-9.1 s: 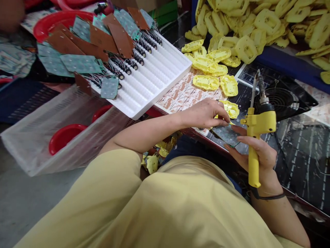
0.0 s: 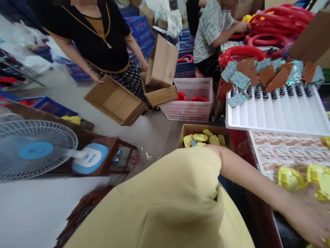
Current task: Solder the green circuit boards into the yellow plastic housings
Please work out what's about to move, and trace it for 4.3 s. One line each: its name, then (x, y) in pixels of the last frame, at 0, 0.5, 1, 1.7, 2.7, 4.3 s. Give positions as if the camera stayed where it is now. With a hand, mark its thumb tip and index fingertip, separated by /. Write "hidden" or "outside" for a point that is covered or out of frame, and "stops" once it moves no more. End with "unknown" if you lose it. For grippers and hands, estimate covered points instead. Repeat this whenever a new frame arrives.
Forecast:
yellow plastic housing: hidden (317, 184) outside outside outside outside
yellow plastic housing: hidden (318, 210) outside outside outside outside
left hand: (314, 185)/(321, 162) (297, 214)/(322, 210) outside (300, 230)/outside outside (307, 171)/(316, 163)

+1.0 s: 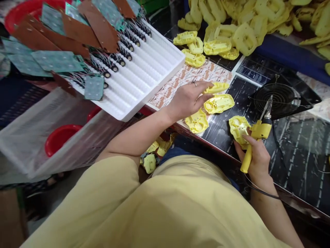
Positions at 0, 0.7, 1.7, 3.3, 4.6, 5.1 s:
yellow soldering gun: (256, 136) (269, 144) (260, 143) (258, 139) hidden hidden
yellow plastic housing: (240, 130) (251, 152) (238, 143) (233, 139) (233, 143) (225, 138)
yellow plastic housing: (219, 104) (231, 134) (219, 111) stops
yellow plastic housing: (217, 87) (218, 102) (227, 95) (220, 95) stops
yellow plastic housing: (196, 121) (196, 121) (196, 121) (201, 84) (205, 83) (205, 83)
left hand: (215, 102)/(216, 92) (217, 131)/(229, 132) (219, 93)/(225, 90) (197, 95)/(198, 85) (200, 158)/(202, 157) (149, 109)/(153, 110)
right hand: (235, 142)/(241, 136) (257, 150)/(254, 147) (235, 148)/(243, 141) (238, 145)/(243, 135) unknown

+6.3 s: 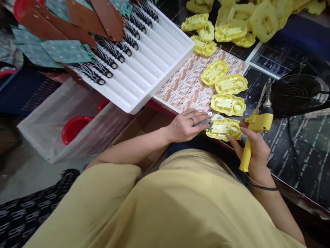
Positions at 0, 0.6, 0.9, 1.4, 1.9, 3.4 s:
yellow soldering gun: (255, 129) (248, 132) (243, 131) (286, 150) (291, 150) (275, 155)
green circuit board with wires: (204, 124) (205, 120) (200, 117) (198, 116) stops
left hand: (203, 130)/(209, 129) (215, 120)/(208, 119) (210, 113)/(209, 114) (216, 120)/(214, 124) (220, 124)/(219, 126) (219, 122)/(217, 125)
right hand: (230, 136)/(239, 128) (226, 142)/(232, 133) (224, 138)/(226, 131) (263, 160)/(271, 149) (282, 150)/(304, 138) (264, 153)/(281, 145)

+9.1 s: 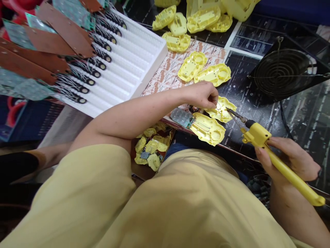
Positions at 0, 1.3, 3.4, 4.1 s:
yellow soldering gun: (266, 146) (269, 143) (271, 139) (255, 145)
left hand: (210, 107)/(213, 109) (209, 106)/(212, 108) (215, 101)/(217, 104) (213, 108)/(212, 109)
right hand: (251, 145)/(257, 140) (251, 141)/(263, 140) (255, 139)/(263, 141) (244, 145)/(250, 147)

